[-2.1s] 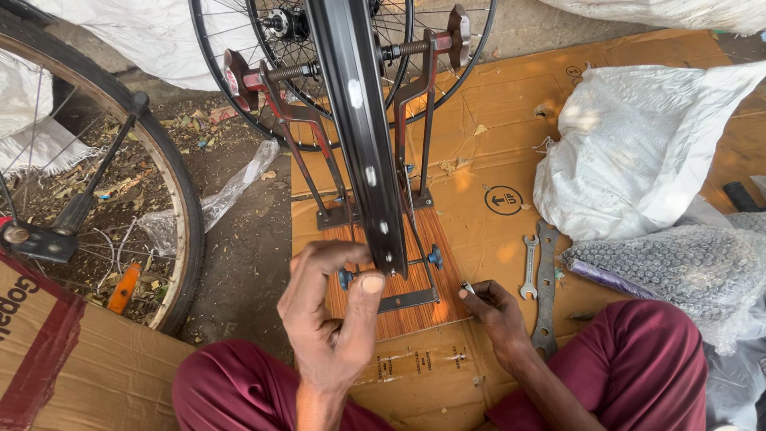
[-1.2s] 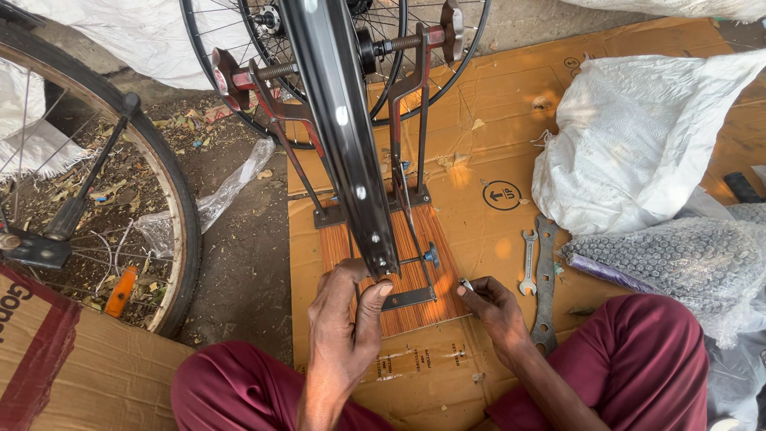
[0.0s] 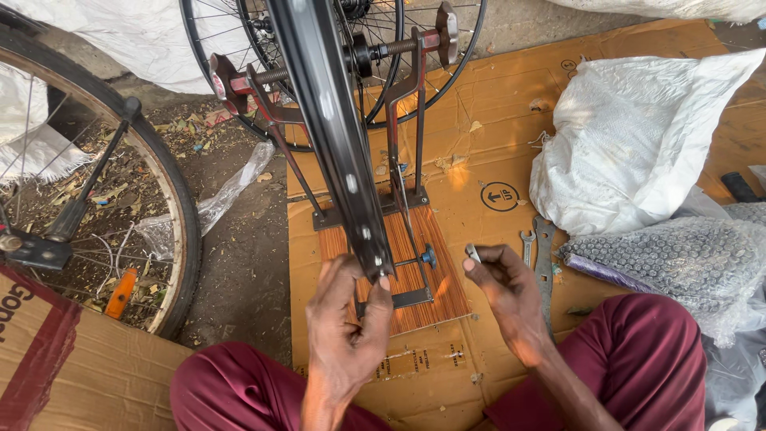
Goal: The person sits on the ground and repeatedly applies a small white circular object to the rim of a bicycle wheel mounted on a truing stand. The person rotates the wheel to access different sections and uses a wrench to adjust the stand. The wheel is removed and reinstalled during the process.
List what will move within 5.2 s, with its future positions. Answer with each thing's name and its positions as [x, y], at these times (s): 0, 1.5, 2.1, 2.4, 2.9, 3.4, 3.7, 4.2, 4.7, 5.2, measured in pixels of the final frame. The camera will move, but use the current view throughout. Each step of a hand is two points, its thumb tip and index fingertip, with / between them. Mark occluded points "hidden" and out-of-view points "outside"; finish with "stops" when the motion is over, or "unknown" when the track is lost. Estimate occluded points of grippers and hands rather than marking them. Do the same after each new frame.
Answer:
black spoked bicycle wheel: [335, 114] outside [293, 5] [299, 12] [307, 9] [322, 5] [321, 0] [329, 7] [341, 103] [343, 118]
small round silver spoke key: [473, 254] [256, 11] hidden hidden hidden [285, 2] outside outside [489, 205] [479, 263]
left hand: [381, 282]/[382, 268] [264, 22]/outside outside outside outside outside outside outside [318, 215]/[347, 217] [356, 229]/[347, 221]
right hand: [468, 266]/[469, 260] [254, 31]/[308, 11] [314, 18]/outside [323, 19]/outside outside outside [271, 7]/outside outside [487, 219]/[491, 215] [475, 271]/[474, 271]

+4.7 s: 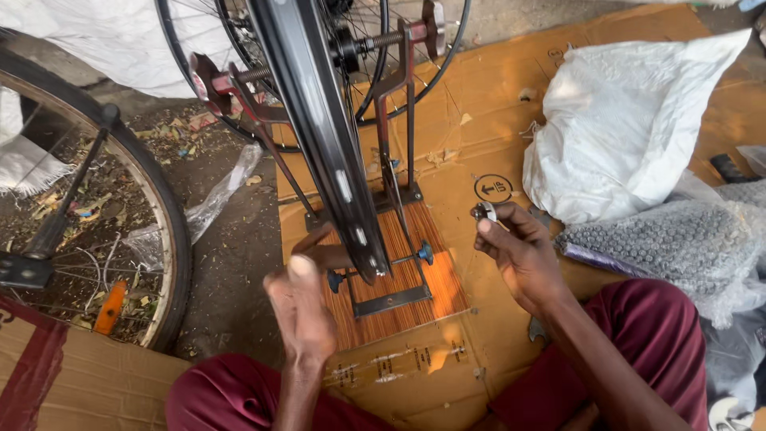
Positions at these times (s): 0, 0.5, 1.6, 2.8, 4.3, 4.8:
black spoked bicycle wheel: [321, 114] [322, 136] [319, 126] [319, 120] [309, 129] [307, 129]
small round silver spoke key: [485, 213] [476, 269] [466, 276] [462, 281] [456, 286] [455, 286]
left hand: [301, 239]/[335, 236] [342, 263]/[333, 248] [362, 256]/[341, 251] [351, 273]/[328, 251] [372, 278]/[372, 270] [376, 282]/[363, 254]
right hand: [483, 228]/[487, 223] [472, 278]/[472, 278] [461, 284]/[462, 285] [457, 289]/[459, 290] [451, 295]/[457, 294] [449, 295]/[456, 294]

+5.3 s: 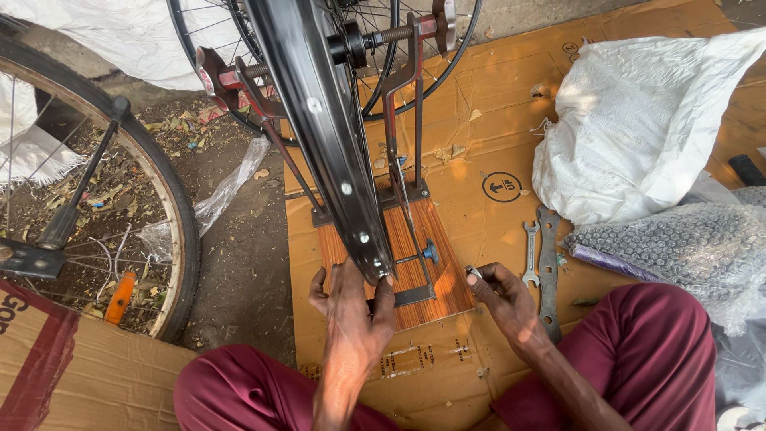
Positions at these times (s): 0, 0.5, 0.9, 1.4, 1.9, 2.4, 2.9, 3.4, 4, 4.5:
black spoked bicycle wheel: [326, 120] [327, 67] [323, 25] outside outside outside outside outside outside outside
small round silver spoke key: [473, 273] [425, 193] [317, 81] [285, 5] outside outside outside outside [354, 1] outside
left hand: [387, 283]/[382, 264] [387, 275]/[376, 265] [367, 238]/[322, 187] [358, 186]/[315, 111] [363, 175]/[323, 96] [358, 87]/[309, 1] [361, 84]/outside outside outside outside
right hand: [469, 280]/[472, 286] [427, 225]/[436, 181] [343, 100]/[318, 57] [302, 34]/outside outside [353, 8]/outside outside outside [362, 10]/outside outside

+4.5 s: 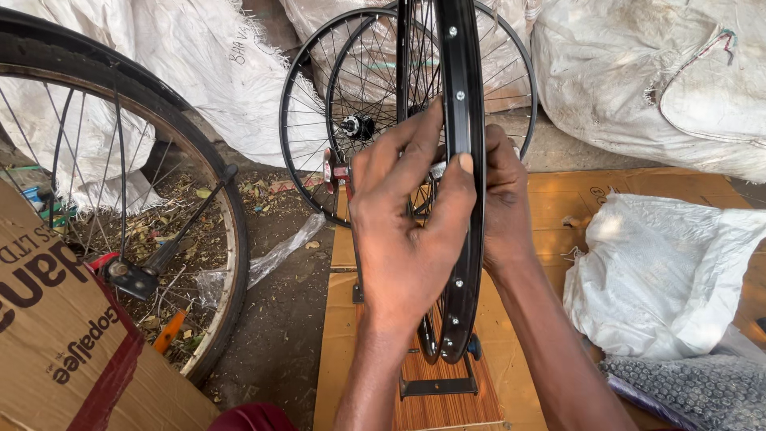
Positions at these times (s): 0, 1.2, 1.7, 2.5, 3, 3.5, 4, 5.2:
black spoked bicycle wheel: [457, 156] [460, 174] [458, 171] [459, 177] [455, 227] [456, 225] [457, 228] [447, 240]
small round silver spoke key: [438, 170] hidden [437, 155] [482, 231] [502, 266] [495, 383] [487, 392] [487, 393]
left hand: [453, 170]/[431, 107] [459, 83]/[461, 47] [455, 16]/[456, 3] [456, 16]/[459, 13] [426, 308]/[441, 271] [378, 316]/[406, 324] [391, 317]/[408, 320] [458, 353]/[436, 362]
right hand: [451, 161]/[467, 160] [490, 119]/[458, 132] [449, 162]/[433, 138] [425, 169]/[473, 179] [503, 276]/[502, 271] [494, 390]/[493, 398] [486, 397]/[481, 404] [484, 404]/[482, 405]

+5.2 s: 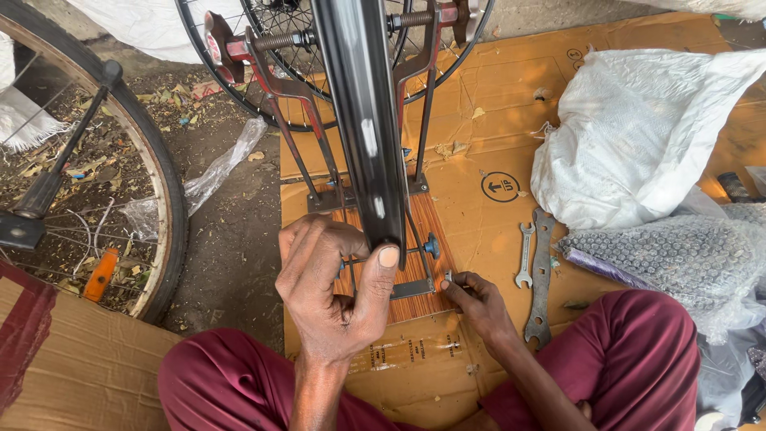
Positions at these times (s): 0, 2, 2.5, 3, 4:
black spoked bicycle wheel: [365, 108] hidden hidden [408, 147] [306, 131]
right hand: [446, 287]/[445, 288] outside outside outside outside

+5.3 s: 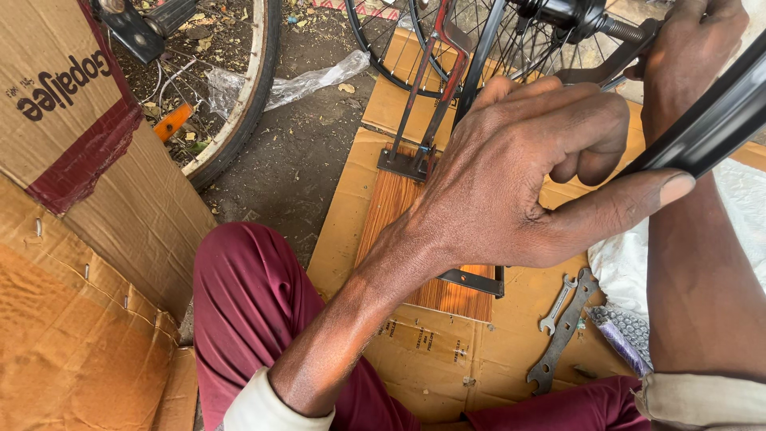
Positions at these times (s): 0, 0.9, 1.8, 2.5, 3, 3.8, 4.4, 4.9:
black spoked bicycle wheel: [586, 102] [591, 105] [655, 93] [647, 108] [548, 83] [565, 75] [669, 29] [675, 15]
small round silver spoke key: hidden hidden hidden [552, 261] [559, 263] [568, 228] [697, 6] outside
left hand: [672, 188]/[578, 189] [737, 140]/[649, 149] [636, 201]/[603, 188] [544, 238]/[530, 210] [463, 276]/[461, 254] [472, 272]/[459, 265] [542, 236]/[543, 209] [541, 234]/[541, 209]
right hand: outside/[666, 23] outside/[666, 26] [668, 37]/[673, 12] [533, 274]/[561, 255] [537, 279]/[571, 245] [547, 252]/[585, 208] outside outside/[748, 23]

